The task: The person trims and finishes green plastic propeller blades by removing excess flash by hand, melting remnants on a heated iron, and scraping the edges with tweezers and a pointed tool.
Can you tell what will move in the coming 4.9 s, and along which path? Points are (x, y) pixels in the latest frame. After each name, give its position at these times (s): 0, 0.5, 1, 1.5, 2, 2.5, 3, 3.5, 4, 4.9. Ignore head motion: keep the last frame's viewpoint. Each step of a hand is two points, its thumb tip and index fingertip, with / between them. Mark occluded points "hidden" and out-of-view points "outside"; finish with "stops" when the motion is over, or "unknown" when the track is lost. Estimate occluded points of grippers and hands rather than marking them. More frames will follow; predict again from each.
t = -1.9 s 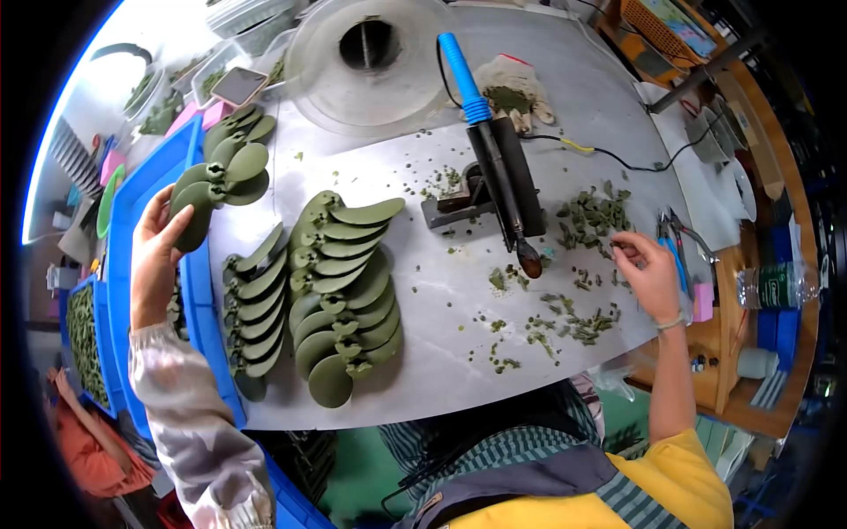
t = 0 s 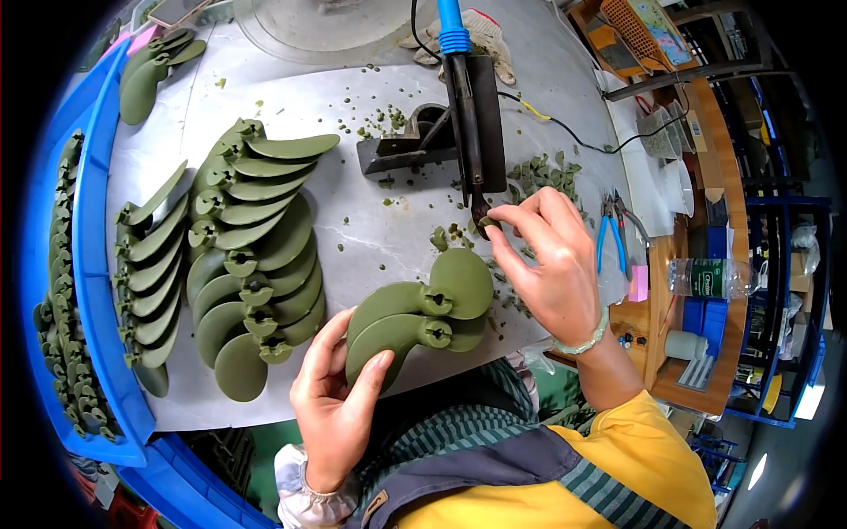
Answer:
pair of green plastic propellers: (423, 317) (425, 317) (424, 317) (423, 318) (404, 330) (386, 329) (384, 326) (392, 320) (388, 318) (376, 330)
small green plastic scrap: (487, 222) (487, 222) (471, 256) (451, 287) hidden hidden hidden hidden hidden hidden
left hand: (385, 360)/(352, 309) (387, 358)/(353, 310) (391, 360)/(360, 310) (395, 362)/(361, 311) (364, 379)/(325, 329) (350, 377)/(310, 332) (350, 379)/(309, 332) (360, 372)/(316, 326) (359, 371)/(315, 325) (338, 387)/(296, 341)
right hand: (501, 233)/(505, 215) (502, 235)/(505, 218) (487, 270)/(489, 248) (473, 295)/(467, 273) (582, 218)/(583, 209) (552, 215)/(551, 202) (539, 219)/(545, 209) (547, 250)/(544, 234) (528, 285)/(525, 269) (590, 254)/(599, 256)

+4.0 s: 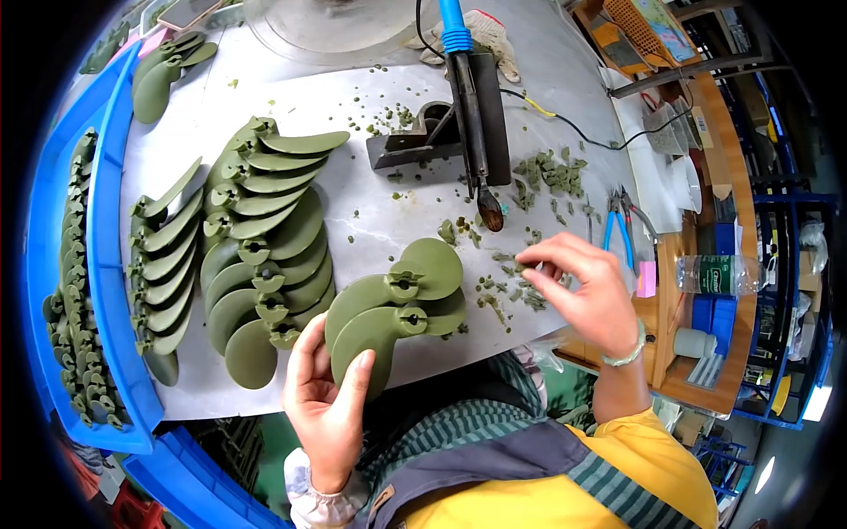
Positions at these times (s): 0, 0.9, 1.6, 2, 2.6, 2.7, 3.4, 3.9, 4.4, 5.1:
pair of green plastic propellers: (396, 305) (384, 318) (388, 323) (403, 338) (406, 338) (401, 337) (401, 333) (398, 320) (396, 303) (396, 309)
metal tweezers: (589, 222) (600, 231) (680, 262) (537, 344) (588, 317) (660, 253) (592, 255) stops
small green plastic scrap: hidden hidden hidden hidden hidden hidden (593, 211) (583, 215) (519, 226) (518, 227)
left hand: (367, 357)/(325, 312) (346, 373)/(306, 328) (356, 375)/(314, 329) (371, 382)/(331, 327) (373, 381)/(331, 326) (366, 382)/(324, 329) (360, 378)/(322, 330) (365, 365)/(325, 318) (361, 357)/(317, 307) (365, 362)/(320, 311)
right hand: (533, 275)/(530, 259) (597, 249)/(606, 250) (676, 264)/(662, 240) (545, 347)/(531, 346) (602, 309)/(588, 298) (668, 256)/(649, 244) (603, 216)/(600, 205) (587, 227)/(587, 214) (530, 241)/(534, 221) (529, 240)/(533, 222)

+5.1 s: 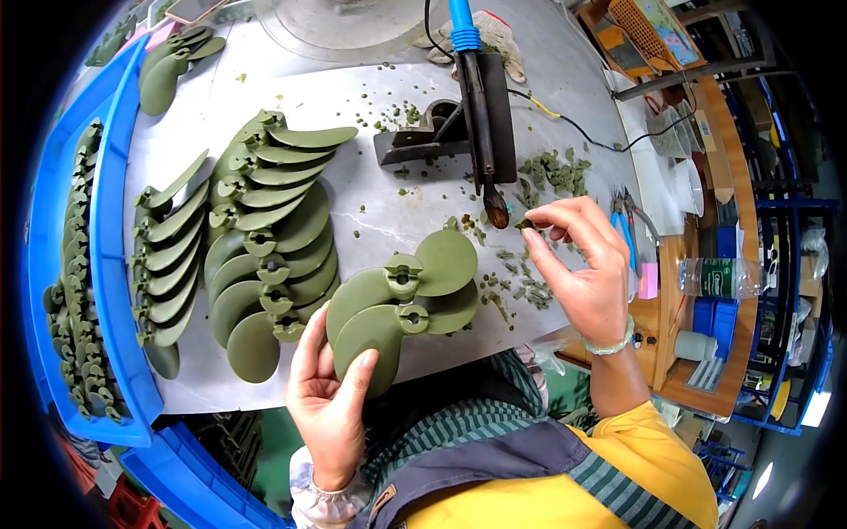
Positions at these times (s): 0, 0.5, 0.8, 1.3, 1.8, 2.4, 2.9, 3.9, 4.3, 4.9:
pair of green plastic propellers: (401, 303) (397, 310) (392, 305) (395, 296) (397, 291) (398, 291) (394, 290) (396, 305) (388, 416) (316, 368)
small green plastic scrap: (524, 224) (530, 228) (529, 227) (500, 213) (495, 210) (494, 208) (481, 227) (448, 287) hidden hidden
left hand: (369, 356)/(325, 305) (350, 351)/(328, 310) (352, 352)/(329, 313) (355, 346)/(330, 305) (356, 342)/(333, 300) (357, 340)/(333, 299) (360, 341)/(335, 299) (366, 361)/(334, 316) (370, 420)/(356, 383) (241, 367)/(209, 324)
right hand: (535, 237)/(539, 218) (539, 242)/(542, 221) (539, 241)/(542, 221) (515, 225)/(519, 210) (510, 220)/(514, 206) (510, 217)/(513, 205) (499, 240)/(499, 222) (468, 298)/(471, 278) (417, 422)/(410, 388) (355, 343)/(343, 352)

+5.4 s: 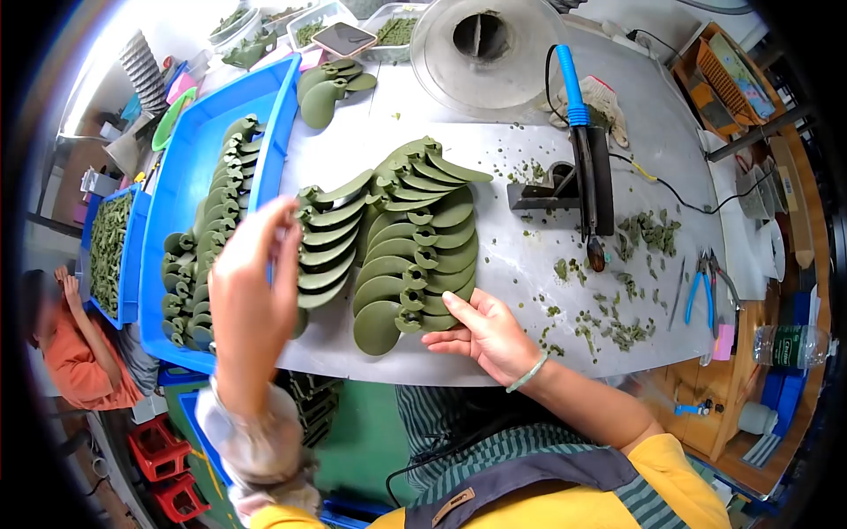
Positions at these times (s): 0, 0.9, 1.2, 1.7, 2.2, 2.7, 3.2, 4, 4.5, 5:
bunch of three green plastic propellers: (331, 87) (328, 85) (323, 86) (289, 202) (536, 334) (534, 327) stops
small green plastic scrap: hidden hidden hidden (672, 250) (660, 275) (640, 281) (631, 274) (599, 258) (593, 255) (582, 263)
left hand: (295, 231)/(295, 193) (311, 98)/(304, 95) (298, 95)/(296, 91) (224, 281)/(218, 233) (489, 377)/(470, 334) (491, 370)/(469, 328) stops
right hand: (452, 294)/(443, 307) (675, 292)/(665, 286) (677, 247)/(681, 239) (674, 260)/(676, 250) (665, 282)/(661, 271) (647, 289)/(646, 274) (638, 283)/(639, 269) (609, 268)/(613, 254) (605, 265)/(607, 251) unknown

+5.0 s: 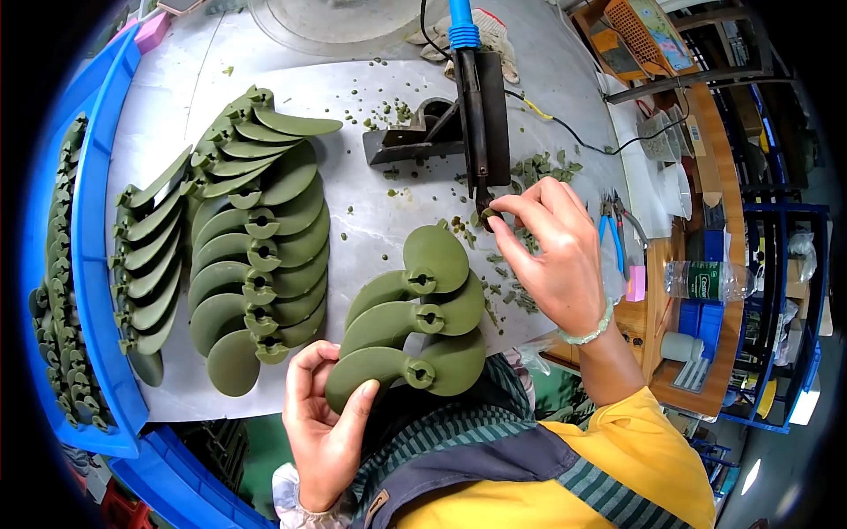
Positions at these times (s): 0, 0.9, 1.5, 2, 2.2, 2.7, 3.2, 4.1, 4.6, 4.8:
bunch of three green plastic propellers: (423, 317) (422, 318) (422, 318) (402, 322) (398, 321) (396, 323) (396, 323) (392, 310) stops
small green plastic scrap: (476, 228) (446, 260) (422, 268) hidden hidden hidden hidden hidden hidden hidden
small green plastic scrap: hidden hidden hidden hidden hidden hidden (568, 200) (567, 221) (537, 231) (539, 231)
left hand: (372, 384)/(335, 345) (374, 386)/(336, 347) (377, 386)/(338, 346) (357, 390)/(315, 351) stops

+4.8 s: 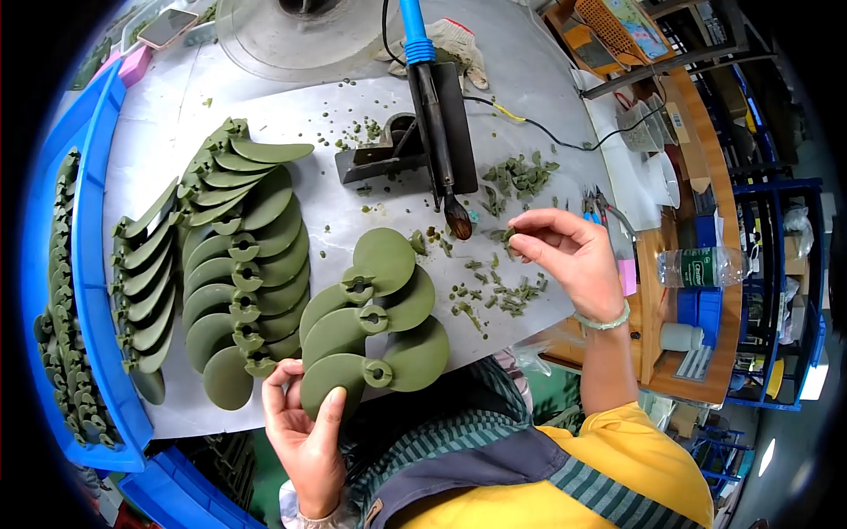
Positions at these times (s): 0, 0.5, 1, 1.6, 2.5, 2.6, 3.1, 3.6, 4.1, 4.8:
small green plastic scrap: (508, 234) (525, 219) (524, 214) (465, 223) (455, 222) (454, 222) (448, 230) (373, 302) hidden hidden
right hand: (520, 241)/(515, 225) (532, 227)/(533, 216) (530, 222)/(530, 210) (481, 234)/(483, 217) unknown

